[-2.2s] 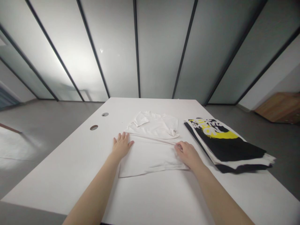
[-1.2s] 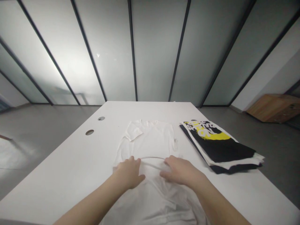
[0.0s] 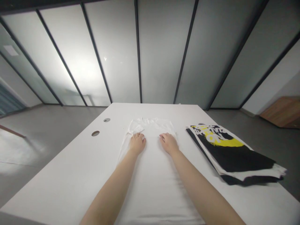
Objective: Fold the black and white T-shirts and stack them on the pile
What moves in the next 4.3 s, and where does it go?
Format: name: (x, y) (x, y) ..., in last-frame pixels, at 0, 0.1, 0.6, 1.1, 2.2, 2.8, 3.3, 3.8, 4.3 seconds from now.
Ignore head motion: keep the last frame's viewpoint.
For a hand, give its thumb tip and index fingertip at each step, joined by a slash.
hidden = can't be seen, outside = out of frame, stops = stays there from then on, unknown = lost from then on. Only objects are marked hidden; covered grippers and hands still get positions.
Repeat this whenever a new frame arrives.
white T-shirt: (153, 161) (153, 161) (154, 166) (153, 170) (153, 168) (158, 169) (160, 170) (161, 167) (160, 167)
left hand: (144, 138)/(143, 136) (146, 140)/(144, 136) (147, 149)/(145, 142) (145, 146)/(141, 138) (142, 140)/(139, 136) (147, 143)/(146, 148) stops
right hand: (161, 138)/(160, 136) (160, 141)/(160, 136) (160, 148)/(161, 140) (160, 152)/(159, 145) (161, 147)/(160, 142) (179, 140)/(179, 139) unknown

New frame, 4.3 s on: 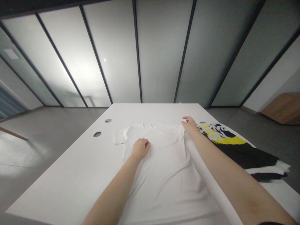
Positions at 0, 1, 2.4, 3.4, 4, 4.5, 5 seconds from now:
white T-shirt: (163, 166) (162, 166) (161, 163) (159, 172) (157, 171) (153, 170) (149, 169)
left hand: (148, 143)/(149, 147) (149, 144)/(149, 147) (149, 144)/(150, 148) (154, 159)/(152, 148) (151, 142)/(147, 136) (131, 132)/(131, 132) (119, 137)/(118, 138)
right hand: (180, 125)/(181, 119) (166, 129)/(168, 128) (169, 123)/(171, 122) (167, 141)/(172, 135) (167, 138)/(174, 133) (167, 137)/(172, 132) (168, 136)/(170, 134)

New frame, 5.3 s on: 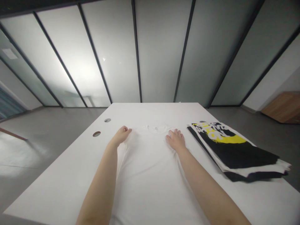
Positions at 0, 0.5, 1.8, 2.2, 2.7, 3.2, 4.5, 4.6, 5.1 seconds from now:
white T-shirt: (150, 169) (153, 169) (155, 169) (155, 170) (155, 169) (153, 166) (155, 162) stops
left hand: (129, 130)/(128, 132) (138, 137)/(138, 133) (140, 133)/(141, 134) (143, 139)/(140, 134) (144, 140)/(139, 134) (143, 135)/(137, 129) (137, 132)/(138, 135) (140, 135)/(141, 138) (151, 145)/(145, 135)
right hand: (168, 136)/(170, 132) (168, 136)/(170, 132) (163, 139)/(166, 133) (163, 138)/(166, 133) (166, 142)/(172, 137) (162, 135)/(166, 130) (172, 132)/(169, 132) (170, 134)/(167, 135) (161, 144)/(163, 135)

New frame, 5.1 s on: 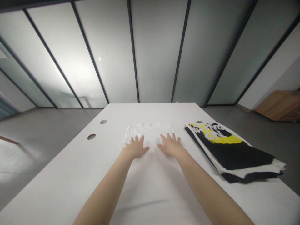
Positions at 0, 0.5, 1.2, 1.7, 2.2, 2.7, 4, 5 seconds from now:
white T-shirt: (151, 164) (151, 161) (151, 156) (152, 154) (151, 155) (151, 147) (151, 142) (150, 142)
left hand: (148, 147)/(143, 137) (148, 143)/(140, 136) (141, 133)/(139, 129) (142, 139)/(137, 133) (144, 153)/(138, 141) (144, 148)/(137, 138) (137, 150)/(137, 145) (150, 186)/(149, 184)
right hand: (158, 145)/(161, 136) (152, 143)/(158, 135) (161, 131)/(159, 128) (160, 137)/(164, 131) (160, 153)/(163, 143) (158, 146)/(161, 137) (161, 158)/(162, 145) (172, 183)/(166, 177)

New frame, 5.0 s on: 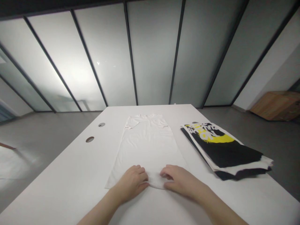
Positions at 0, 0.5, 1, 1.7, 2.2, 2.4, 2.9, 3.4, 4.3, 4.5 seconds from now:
left hand: (147, 187)/(146, 184) (145, 187)/(143, 179) (133, 173)/(135, 177) (128, 176)/(133, 175) (130, 169)/(131, 163) (129, 173)/(131, 166) (128, 177)/(126, 178) (133, 181)/(135, 173) (132, 180)/(132, 175) (128, 173)/(129, 173)
right hand: (168, 183)/(162, 177) (171, 180)/(164, 179) (179, 177)/(170, 176) (182, 169)/(175, 169) (178, 166)/(174, 160) (178, 161)/(179, 162) (187, 164)/(190, 164) (173, 177)/(171, 175) (171, 177)/(169, 170) (176, 170)/(174, 170)

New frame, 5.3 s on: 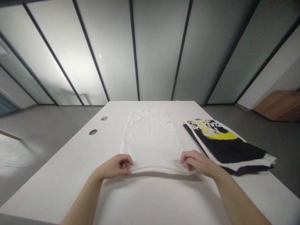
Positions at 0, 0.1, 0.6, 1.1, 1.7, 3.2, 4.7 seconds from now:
white T-shirt: (151, 139) (151, 140) (151, 141) (151, 147) (151, 151) (150, 154) (144, 155)
left hand: (129, 173)/(131, 169) (129, 179)/(132, 174) (137, 166)/(137, 151) (136, 174)/(138, 159) (149, 176)/(147, 158) (163, 124)/(161, 122) (154, 121)/(153, 117)
right hand: (186, 161)/(183, 165) (183, 162)/(183, 169) (173, 176)/(167, 169) (171, 169)/(166, 162) (171, 169)/(167, 153) (175, 168)/(171, 149) (156, 194)/(151, 186)

